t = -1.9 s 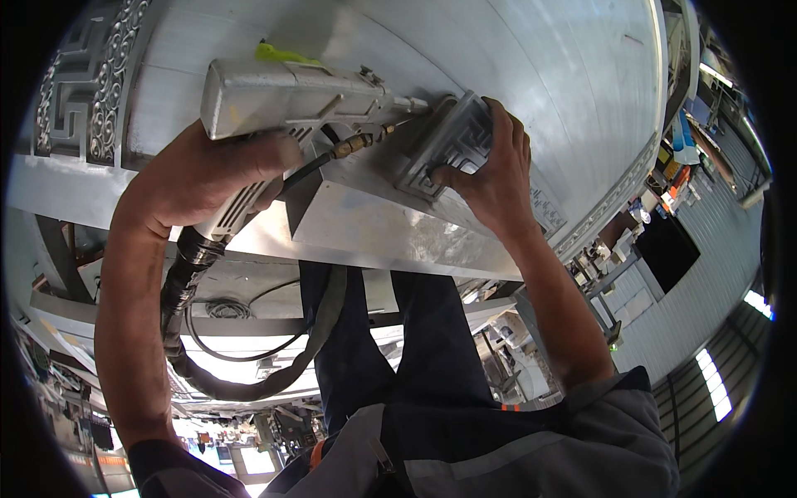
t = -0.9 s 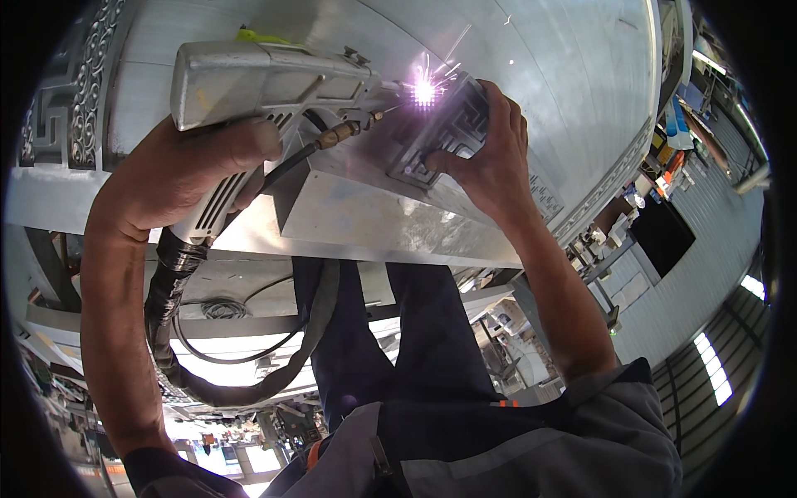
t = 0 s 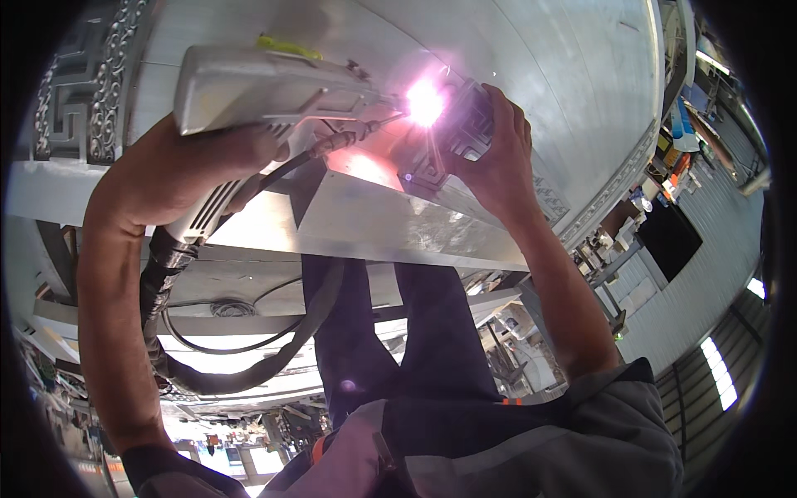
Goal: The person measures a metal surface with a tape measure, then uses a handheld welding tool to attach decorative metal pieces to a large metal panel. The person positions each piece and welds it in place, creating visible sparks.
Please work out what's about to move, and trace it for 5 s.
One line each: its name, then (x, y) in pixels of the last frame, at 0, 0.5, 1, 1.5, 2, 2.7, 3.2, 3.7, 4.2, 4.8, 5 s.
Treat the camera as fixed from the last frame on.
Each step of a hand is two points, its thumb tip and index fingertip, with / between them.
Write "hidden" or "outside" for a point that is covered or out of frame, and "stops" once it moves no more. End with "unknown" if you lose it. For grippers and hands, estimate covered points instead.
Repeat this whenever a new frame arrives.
handheld laser welding gun: (268, 106) (39, 337) (96, 408) (70, 319) (110, 111) (211, 34) stops
U-shaped patterned metal handle: (461, 139) (479, 141) (479, 141) (479, 141) (479, 141) (480, 142) (479, 145) (482, 148) (486, 150) (488, 150) (495, 149)
long plain metal bar: (401, 219) (401, 219) (425, 250) (553, 91) (533, 81) stops
left hand: (266, 144)/(270, 140) (49, 362)/(74, 291) (95, 388)/(116, 339) (87, 223)/(79, 188) (146, 79)/(91, 125) (351, 113)/(310, 44) (365, 114)/(311, 78) (368, 113)/(320, 75) (365, 114)/(318, 76) (359, 114)/(314, 77) (365, 110)/(313, 69)
right hand: (444, 156)/(487, 84) (451, 225)/(499, 158) (481, 285)/(505, 243) (577, 122)/(605, 95) (559, 162)/(591, 150) (512, 195)/(527, 194) (512, 197)/(526, 197) stops

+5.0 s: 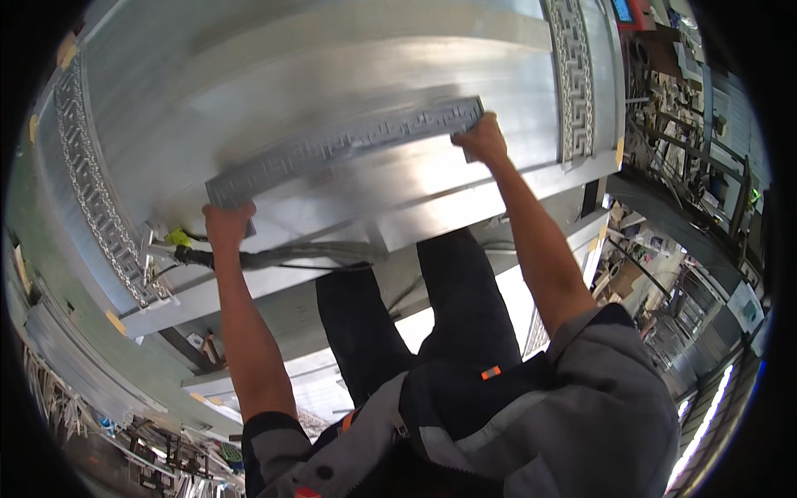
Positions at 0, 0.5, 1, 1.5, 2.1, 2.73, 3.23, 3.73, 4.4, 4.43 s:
handheld laser welding gun: (154, 251) (154, 251) (155, 248) (156, 244) (217, 246) (338, 189) (323, 194) (311, 211) (307, 221) (307, 222)
U-shaped patterned metal handle: (342, 141) (310, 24) outside outside outside hidden hidden hidden hidden hidden
left hand: (248, 204)/(216, 209) (194, 107)/(159, 121) (175, 76)/(159, 93) (212, 266)/(229, 266) (335, 325)/(339, 321) (262, 241)/(233, 241) (259, 240)/(233, 241) (241, 204)/(225, 213) stops
right hand: (455, 144)/(481, 126) (458, 31)/(493, 19) outside (268, 260)/(272, 237) (252, 269)/(256, 259) (343, 205)/(330, 217) (325, 209)/(312, 223) (312, 231)/(300, 235) (306, 243)/(295, 238) (306, 243)/(296, 239)

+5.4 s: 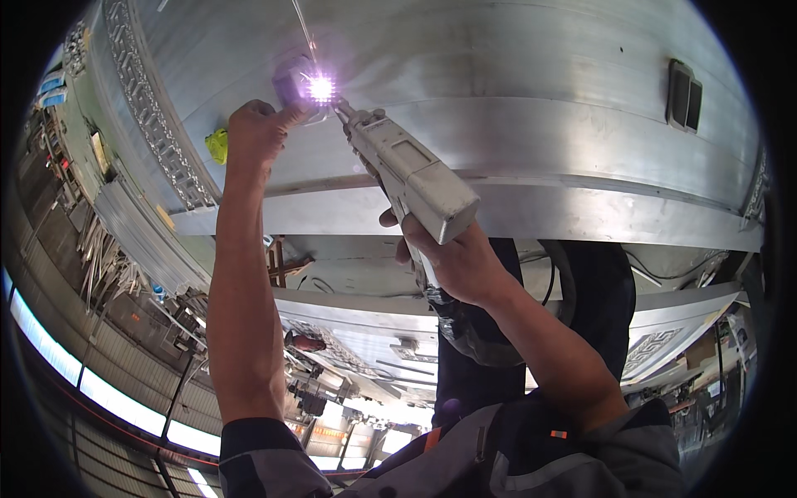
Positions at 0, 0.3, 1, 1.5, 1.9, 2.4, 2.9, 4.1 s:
handheld laser welding gun: (411, 177) (412, 182) (417, 201) (429, 135) (417, 124) (415, 132) (415, 143) (423, 178)
right hand: (400, 217)/(391, 199) (399, 225)/(397, 231) (411, 243)/(401, 218) (427, 164)/(396, 169) (411, 151)/(387, 163) (401, 168)/(384, 172) (402, 184)/(387, 183) (410, 220)/(398, 211)

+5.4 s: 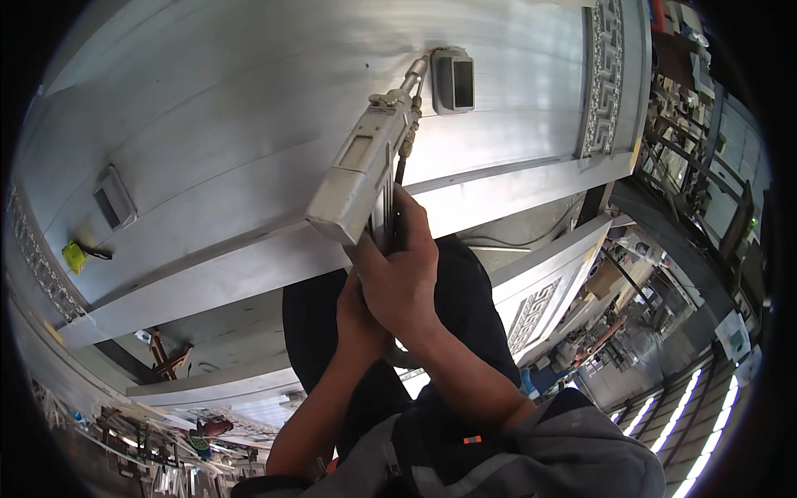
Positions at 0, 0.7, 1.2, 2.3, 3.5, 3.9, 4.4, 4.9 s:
handheld laser welding gun: (365, 168) (352, 164) (351, 159) (350, 171) (356, 201) (360, 212) (366, 237) (347, 166)
left hand: (407, 297)/(379, 263) (372, 205)/(364, 189) (366, 200)/(373, 174) (362, 206)/(377, 190) (370, 238)/(383, 218) (371, 247)/(386, 231) (376, 273)/(388, 251) (360, 200)/(380, 185)
right hand: (351, 237)/(386, 189) (393, 232)/(410, 187) (445, 94)/(474, 100) (446, 94)/(476, 103) stops

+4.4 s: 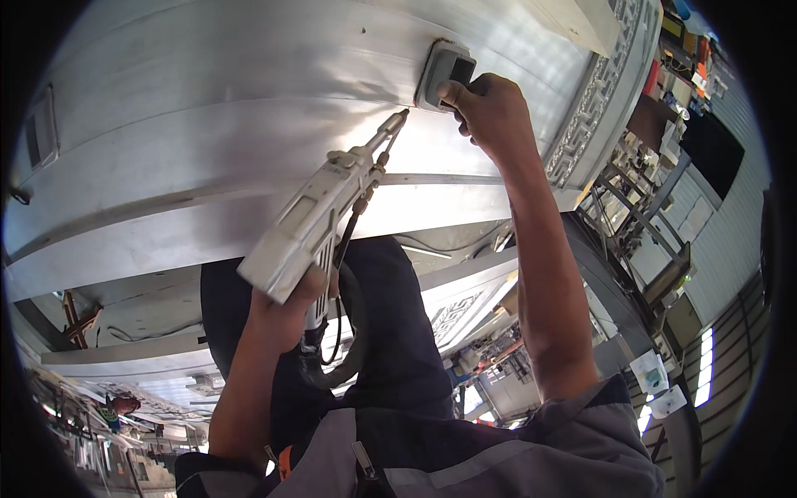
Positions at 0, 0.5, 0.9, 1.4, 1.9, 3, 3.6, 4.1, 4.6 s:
handheld laser welding gun: (309, 222) (312, 135) (306, 124) (302, 126) (302, 142) (307, 179) (310, 205) (313, 160) (317, 133)
left hand: (318, 267)/(328, 241) (321, 179)/(338, 166) (313, 161)/(331, 152) (313, 167)/(327, 158) (313, 180)/(327, 171) (315, 222)/(329, 205) (317, 246)/(328, 226) (324, 208)/(335, 189) (325, 178)/(337, 169)
right hand: (440, 87)/(462, 108) (436, 88)/(459, 109) (436, 88)/(460, 108) (432, 86)/(458, 106) (430, 84)/(459, 107) (437, 84)/(461, 105) (442, 87)/(463, 108) (408, 263)/(424, 247) (375, 297)/(383, 272)

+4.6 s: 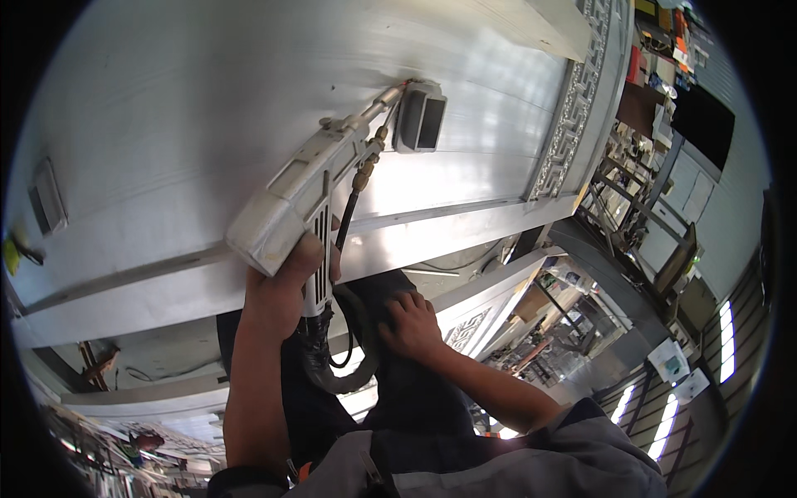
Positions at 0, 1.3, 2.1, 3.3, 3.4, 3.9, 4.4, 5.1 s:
handheld laser welding gun: (303, 193) (298, 216) (297, 236) (293, 226) (297, 223) (296, 201) (294, 193) (300, 215)
left hand: (313, 239)/(327, 221) (308, 262)/(318, 232) (308, 281)/(321, 254) (307, 280)/(315, 242) (312, 273)/(318, 238) (311, 253)/(322, 218) (309, 240)/(321, 212) (316, 264)/(323, 232)

